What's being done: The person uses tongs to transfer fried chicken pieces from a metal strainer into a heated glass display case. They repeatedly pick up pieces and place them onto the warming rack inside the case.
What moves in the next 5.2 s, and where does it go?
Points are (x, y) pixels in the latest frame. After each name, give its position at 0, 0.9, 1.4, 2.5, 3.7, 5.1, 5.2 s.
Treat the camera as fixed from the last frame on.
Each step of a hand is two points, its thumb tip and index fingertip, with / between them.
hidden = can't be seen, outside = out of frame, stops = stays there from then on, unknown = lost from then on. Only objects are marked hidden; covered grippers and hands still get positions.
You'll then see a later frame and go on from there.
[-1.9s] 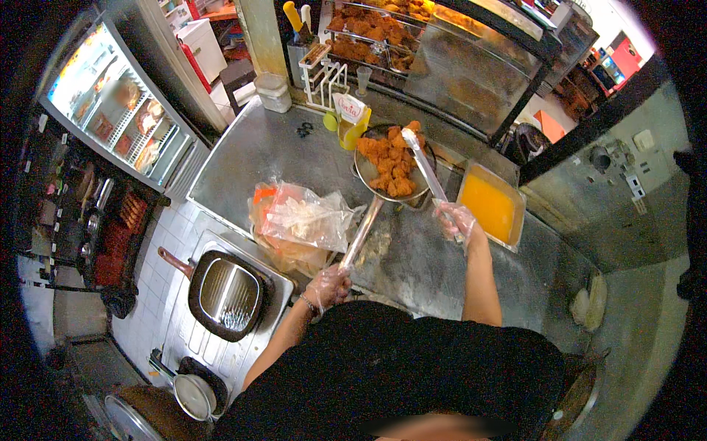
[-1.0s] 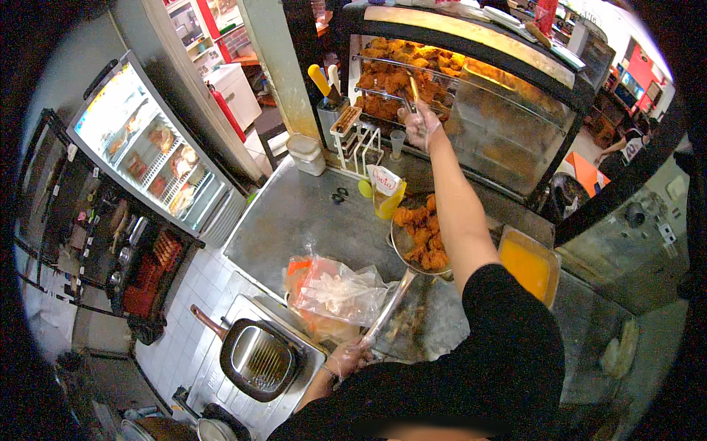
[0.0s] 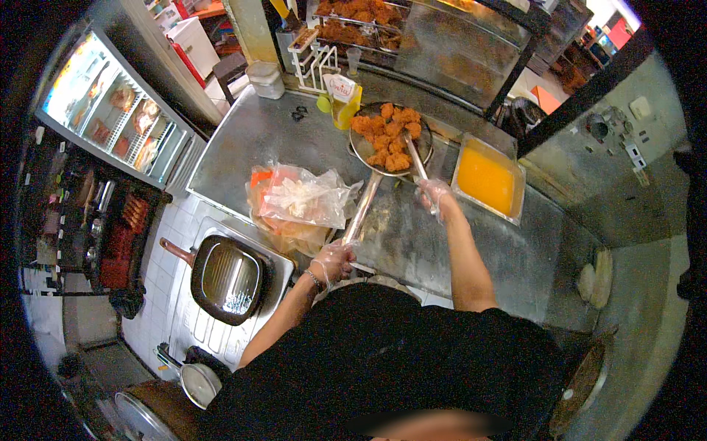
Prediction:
metal tongs: (419, 165) (394, 19) (378, 6) (414, 151) (343, 16) (395, 151) (394, 148)
fried chicken piece: (412, 130) (390, 9) (365, 3) hidden hidden hidden hidden
fried chicken piece: hidden hidden hidden (407, 119) (333, 6) hidden hidden
fried chicken piece: (365, 126) (365, 119) (361, 118) (361, 126) (359, 121) (377, 117) (377, 115)
left hand: (351, 246)/(351, 248) (338, 246)/(341, 257) (335, 244)/(337, 256) (349, 247)/(353, 249) (330, 246)/(335, 253) (347, 254)/(347, 259) (347, 254)/(346, 259)
right hand: (419, 179)/(423, 191) (395, 38)/(396, 38) (383, 17)/(387, 17) (413, 165)/(415, 175) (343, 31)/(349, 31) (400, 180)/(408, 187) (402, 180)/(409, 189)

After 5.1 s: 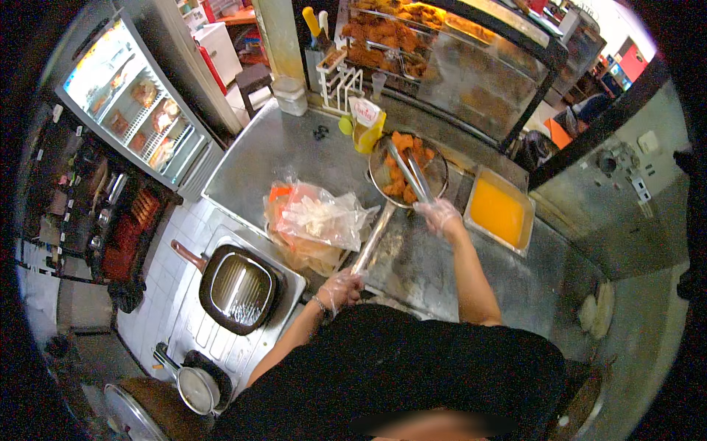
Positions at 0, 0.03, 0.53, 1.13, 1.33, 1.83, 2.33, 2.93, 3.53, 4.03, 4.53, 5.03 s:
metal tongs: (414, 179) (413, 175) (398, 74) (369, 38) (393, 53) (445, 174) (411, 183) (423, 165) (370, 40) (347, 24) (344, 43) (346, 41)
long-handled metal mesh strainer: (407, 174) (406, 173) (405, 166) (405, 161) (405, 161) (407, 167) (411, 171) (409, 169) (403, 161) (394, 162) (400, 164) (401, 161)
fried chicken piece: (399, 144) (399, 142) (381, 45) (356, 29) hidden hidden hidden hidden hidden hidden hidden hidden
fried chicken piece: hidden hidden (395, 145) (394, 138) (393, 138) (397, 149) (397, 153) (407, 123) (353, 19) (351, 17) (348, 22) (351, 24)
left hand: (361, 275)/(360, 280) (360, 275)/(359, 280) (351, 266)/(349, 275) (348, 264)/(345, 277) (350, 262)/(350, 273) (360, 268)/(360, 270) (369, 272)/(369, 274) (361, 271)/(360, 276) (353, 265)/(350, 271) (351, 264)/(353, 264) (350, 266)/(349, 275) (353, 263)/(350, 270)
right hand: (417, 208)/(424, 215) (419, 207)/(425, 217) (407, 104)/(403, 106) (383, 52)/(380, 51) (404, 78)/(403, 79) (446, 200)/(455, 214) (410, 209)/(419, 208) (435, 197)/(430, 205) (376, 45)/(370, 53) (344, 26)/(343, 30) (342, 52)/(341, 55) (342, 51)/(344, 55)

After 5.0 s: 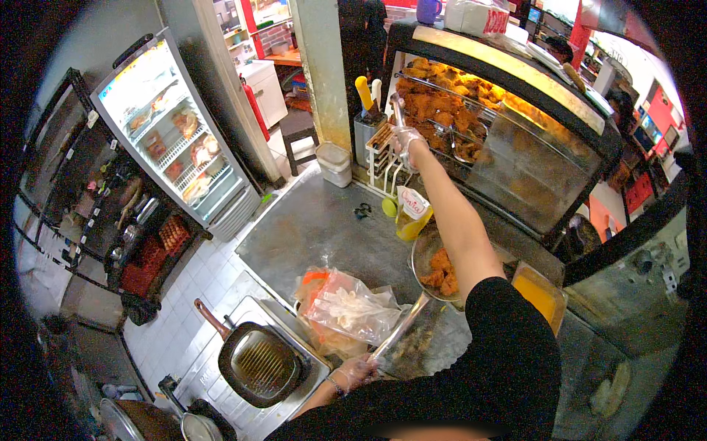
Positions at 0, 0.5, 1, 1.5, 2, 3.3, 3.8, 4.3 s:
metal tongs: (399, 117) (432, 145) (475, 308) (447, 322) (457, 313) (441, 125) (482, 289) (466, 308)
fried chicken piece: hidden hidden (436, 290) (441, 289) (441, 278) (438, 103) hidden hidden
left hand: (380, 363)/(377, 367) (377, 358)/(374, 361) (388, 364)/(389, 365) (391, 367)/(385, 365) (387, 365)/(387, 366) (379, 361)/(374, 368) (388, 363)/(384, 367) (396, 368)/(396, 370)
right hand: (394, 129)/(395, 133) (427, 168)/(427, 176) (481, 330)/(484, 347) (449, 340)/(452, 349) (466, 329)/(460, 339) (444, 134)/(433, 141) (480, 319)/(483, 328) (460, 333)/(469, 337)

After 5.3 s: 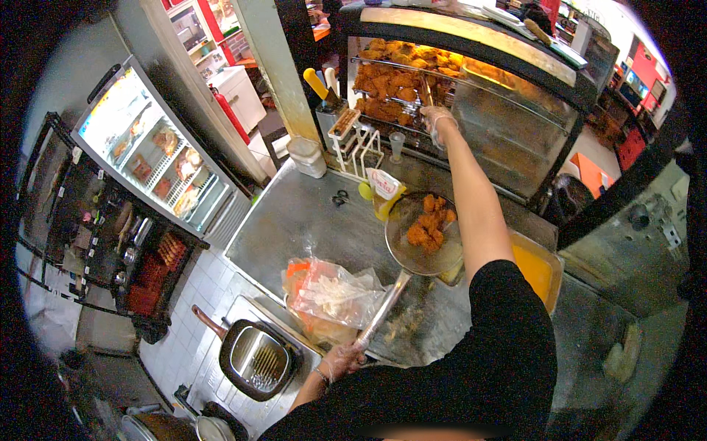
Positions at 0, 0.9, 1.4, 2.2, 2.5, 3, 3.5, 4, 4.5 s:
metal tongs: (429, 97) (460, 233) (435, 279) (434, 277) (441, 284) (449, 272) (460, 202) (430, 114) (440, 133)
long-handled metal mesh strainer: (423, 237) (421, 243) (421, 250) (420, 255) (419, 255) (421, 247) (420, 237) stops
fried chicken piece: hidden hidden hidden (426, 256) (429, 244) (436, 242) (439, 161) (429, 93) hidden
fried chicken piece: hidden hidden hidden hidden (408, 250) (409, 246) (414, 235) stops
left hand: (361, 343)/(363, 352) (370, 345)/(366, 357) (383, 353)/(380, 357) (383, 355)/(381, 360) (380, 355)/(380, 358) (374, 350)/(372, 354) (370, 347)/(370, 352) stops
right hand: (421, 108)/(422, 112) (461, 262)/(466, 277) (439, 307)/(446, 313) (437, 307)/(444, 307) (443, 309)/(452, 317) (454, 295)/(462, 305) (471, 235)/(471, 245) (420, 132)/(425, 134) (436, 156)/(437, 155)

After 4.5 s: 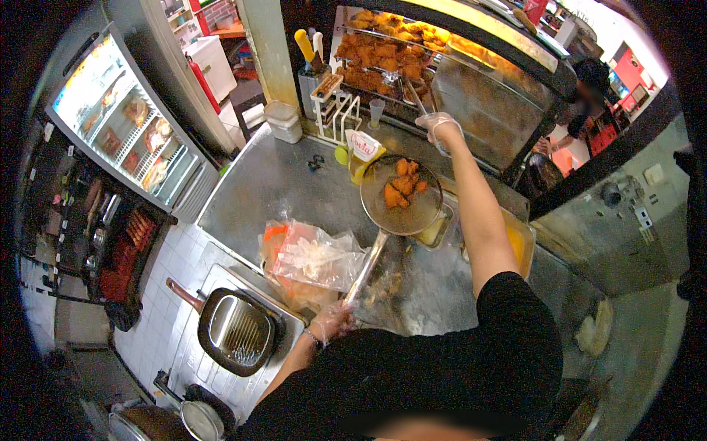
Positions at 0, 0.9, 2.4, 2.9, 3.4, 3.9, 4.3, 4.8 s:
metal tongs: (423, 100) (413, 234) (428, 115) (416, 70) (432, 208) (408, 221) (412, 209) (398, 72)
fried chicken piece: (394, 197) (394, 199) (410, 83) (413, 57) hidden hidden hidden hidden
fried chicken piece: (405, 168) (407, 174) (407, 169) (407, 169) (403, 174) (403, 177) (396, 165) (391, 47)
fried chicken piece: (403, 184) hidden (403, 186) (404, 187) (403, 190) (396, 194) (398, 196) (401, 199)
right hand: (418, 122)/(418, 121) (420, 258)/(427, 262) (430, 132)/(440, 143) (407, 83)/(411, 86) (432, 237)/(441, 247) (411, 237)/(410, 245) (421, 232)/(421, 246) (399, 82)/(398, 89)

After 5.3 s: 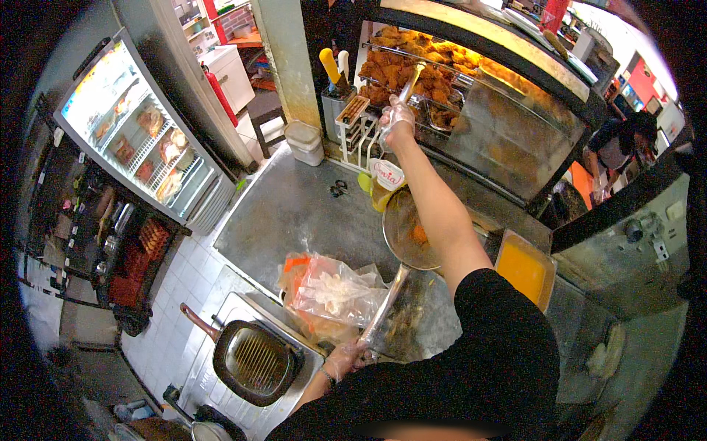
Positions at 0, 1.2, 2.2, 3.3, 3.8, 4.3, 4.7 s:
metal tongs: (405, 93) (415, 84) (419, 76) (434, 85) (438, 109) (449, 282) (436, 259)
long-handled metal mesh strainer: (420, 230) (424, 229) (424, 231) (426, 232) (426, 234) (429, 241) (428, 242)
left hand: (369, 345)/(368, 344) (369, 343)/(368, 351) (371, 342)/(370, 351) (372, 341)/(373, 348) (373, 342)/(368, 351) (385, 343)/(382, 347) (383, 346)/(383, 351)
right hand: (392, 98)/(392, 100) (404, 85)/(404, 89) (417, 88)/(420, 84) (448, 113)/(447, 112) (437, 138)/(439, 137) (457, 300)/(453, 307) (441, 271)/(438, 280)

